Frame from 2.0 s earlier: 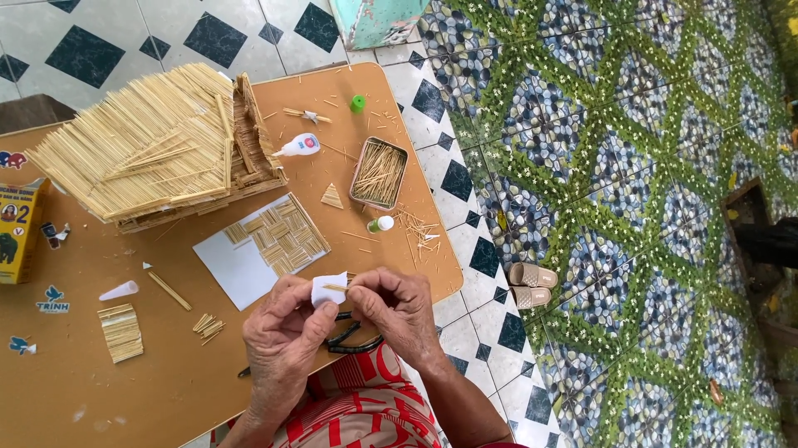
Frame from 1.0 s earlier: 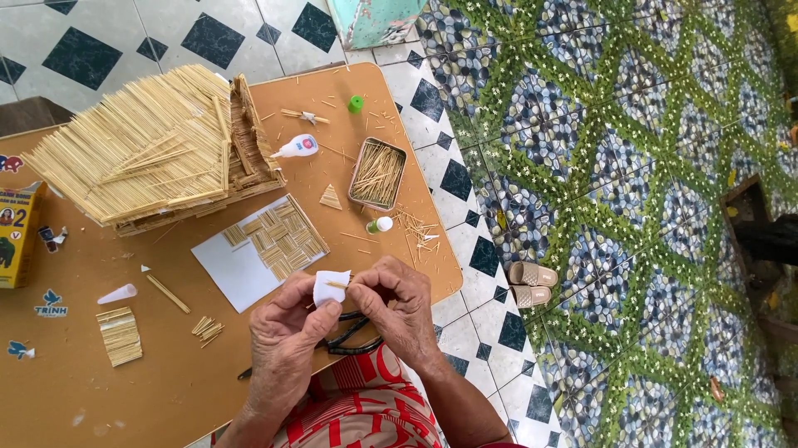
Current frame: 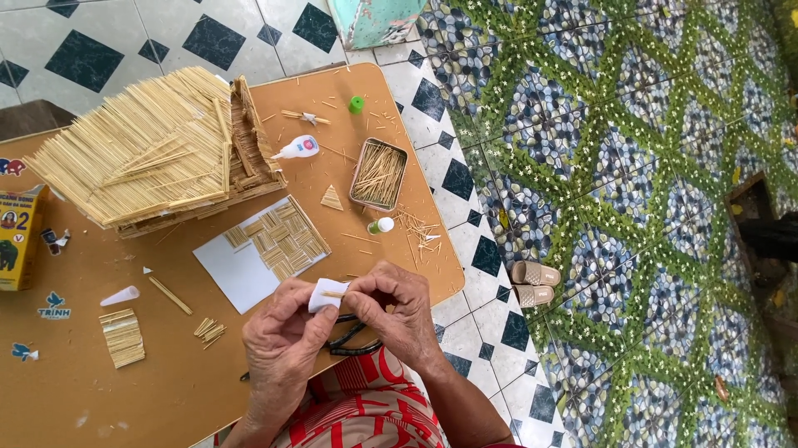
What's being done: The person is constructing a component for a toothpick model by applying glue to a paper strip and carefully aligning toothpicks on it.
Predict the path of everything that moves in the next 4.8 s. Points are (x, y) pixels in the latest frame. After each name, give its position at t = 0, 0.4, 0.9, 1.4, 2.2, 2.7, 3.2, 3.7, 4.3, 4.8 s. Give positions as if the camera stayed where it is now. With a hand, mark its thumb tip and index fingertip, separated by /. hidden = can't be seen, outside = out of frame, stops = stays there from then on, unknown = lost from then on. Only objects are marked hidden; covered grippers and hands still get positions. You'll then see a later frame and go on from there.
small white paper piece: (327, 295) (325, 295) (324, 292) (323, 290) (324, 288) (325, 282) (320, 285) (312, 286) stops
small bunch of toothpicks: (335, 296) (334, 295) (332, 293) (332, 292) (333, 291) (334, 286) (327, 289) (320, 287) stops
left hand: (334, 307)/(332, 290) (333, 308)/(330, 290) (332, 305)/(330, 288) (333, 308)/(330, 290) (329, 306)/(329, 281) (331, 301)/(331, 281) (322, 301)/(321, 281) (315, 307)/(314, 273) stops
right hand: (345, 295)/(344, 296) (344, 297)/(344, 296) (343, 298)/(342, 295) (339, 294)/(342, 293) (343, 294)/(342, 294) (341, 287)/(341, 287) (337, 293)/(335, 293) (328, 290)/(328, 293) stops

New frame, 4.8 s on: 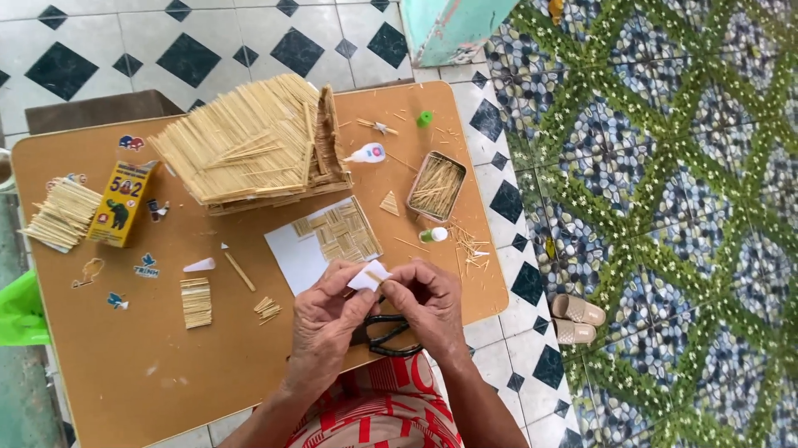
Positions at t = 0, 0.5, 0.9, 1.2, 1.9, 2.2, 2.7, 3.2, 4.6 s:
small white paper piece: (368, 276) (373, 278) (370, 278) (367, 274) (367, 272) (367, 275) (369, 268) (379, 270) (434, 222)
small bunch of toothpicks: (375, 277) (380, 281) (377, 281) (376, 278) (378, 277) (376, 277) (387, 266) (389, 274) (456, 248)
left hand: (374, 295)/(378, 268) (374, 297)/(380, 270) (370, 296)/(375, 269) (366, 293)/(370, 264) (368, 289)/(376, 274) (367, 293)/(373, 268) (371, 288)/(376, 268) (380, 293)/(385, 266) (430, 240)/(434, 208)
right hand: (384, 285)/(384, 287) (390, 287)/(387, 286) (386, 284)/(387, 288) (386, 286)/(384, 289) (389, 284)/(386, 287) (384, 281)/(381, 286) (399, 276)/(395, 280) (397, 284)/(392, 287) (463, 255)/(463, 258)

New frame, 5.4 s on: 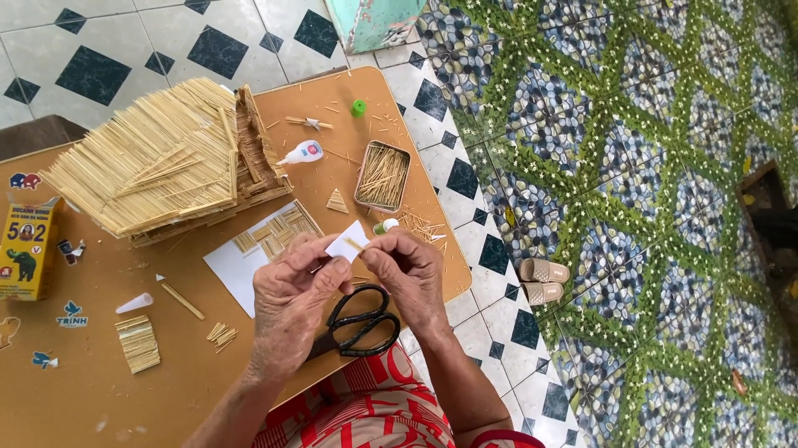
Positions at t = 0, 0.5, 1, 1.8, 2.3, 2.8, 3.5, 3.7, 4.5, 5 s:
small white paper piece: (348, 243) (312, 254) (327, 281) (339, 284) (316, 285) (315, 283) (339, 287) (336, 285) (332, 268) (361, 257)
small bunch of toothpicks: (355, 245) (431, 238) (358, 260) hidden hidden (425, 272) (428, 282) stops
green and white glue stick: (385, 227) (385, 227) (385, 227) (385, 227) (385, 227) (385, 227) (385, 227) (385, 227) (387, 224) (438, 227)
left hand: (347, 268)/(345, 236) (312, 276)/(308, 250) (326, 299)/(322, 278) (336, 295)/(334, 282) (316, 299)/(306, 285) (312, 301)/(301, 282) (333, 303)/(325, 286) (331, 302)/(324, 285) (329, 288)/(321, 270) (354, 268)/(352, 259)
right hand: (368, 255)/(363, 249) (444, 254)/(432, 248) (361, 278)/(355, 279) (342, 291)/(337, 278) (383, 278)/(375, 281) (432, 287)/(432, 282) (432, 296)/(435, 290) (428, 299)/(434, 292) (377, 230)/(388, 218) (407, 230)/(394, 221)

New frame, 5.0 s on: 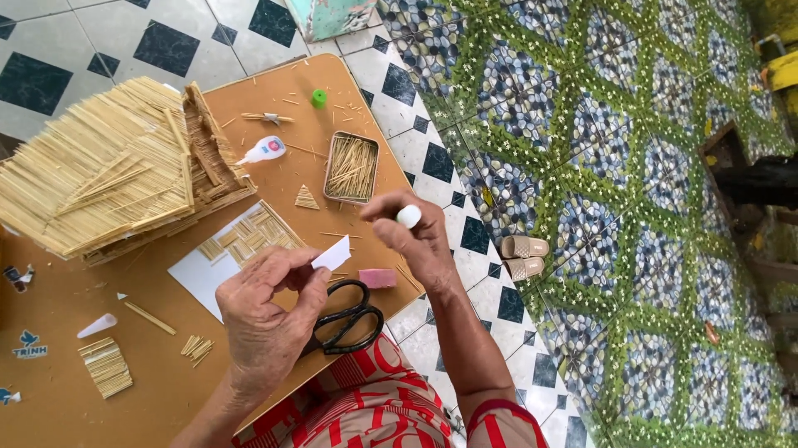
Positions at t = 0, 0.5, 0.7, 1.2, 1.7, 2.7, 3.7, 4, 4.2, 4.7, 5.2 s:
small white paper piece: (332, 255) (339, 234) (337, 227) (336, 227) (330, 222) (312, 228) (317, 231) (318, 231) (318, 231) (306, 237) (303, 239)
green and white glue stick: (407, 218) (399, 204) (395, 191) (385, 194) (376, 200) (347, 217) (345, 214) (341, 205) (330, 216) (309, 224) (317, 212)
left hand: (325, 267)/(322, 258) (328, 243)/(327, 235) (318, 248)/(321, 227) (318, 237)/(321, 233) (313, 231)/(311, 232) (304, 231)/(295, 237) (307, 236)/(304, 244) (308, 235)/(305, 243) (306, 236)/(306, 244) (301, 241)/(299, 250) (296, 245)/(296, 253)
right hand: (378, 223)/(364, 215) (354, 212)/(354, 218) (355, 202)/(352, 212) (350, 201)/(351, 211) (355, 201)/(341, 192) (344, 228)/(339, 199) (332, 226)/(334, 205) (328, 217)/(333, 200) (321, 226)/(322, 203) (299, 231)/(302, 208) (306, 222)/(313, 206)

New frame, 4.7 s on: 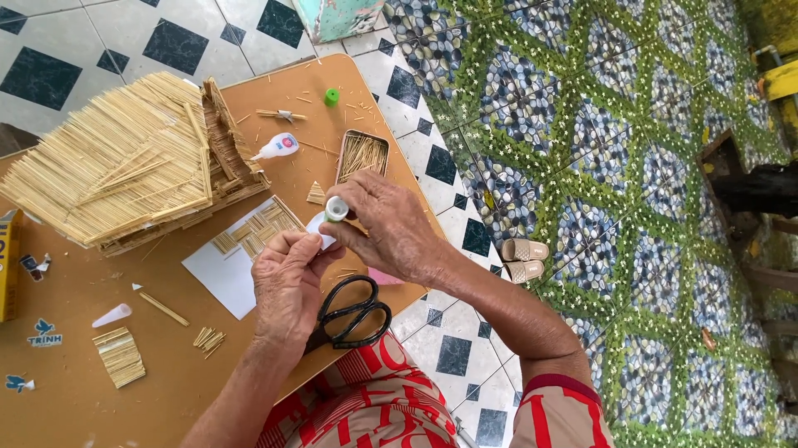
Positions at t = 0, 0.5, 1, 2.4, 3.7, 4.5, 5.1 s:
small white paper piece: (320, 230) (318, 232) (318, 234) (315, 237) (326, 242) (329, 248) (312, 239)
green and white glue stick: (333, 213) (337, 203) (337, 220) (338, 230) (363, 211) (374, 244) (339, 234)
left hand: (316, 234)/(314, 243) (311, 237)/(311, 245) (313, 237)/(312, 248) (311, 239)/(309, 250) (317, 255)/(310, 252) (322, 259)/(315, 259) (310, 244)/(308, 253)
right hand: (319, 222)/(323, 200) (324, 214)/(331, 199) (323, 229)/(327, 210) (322, 237)/(328, 217) (370, 198)/(357, 213) (367, 255)/(372, 235) (321, 243)/(330, 221)

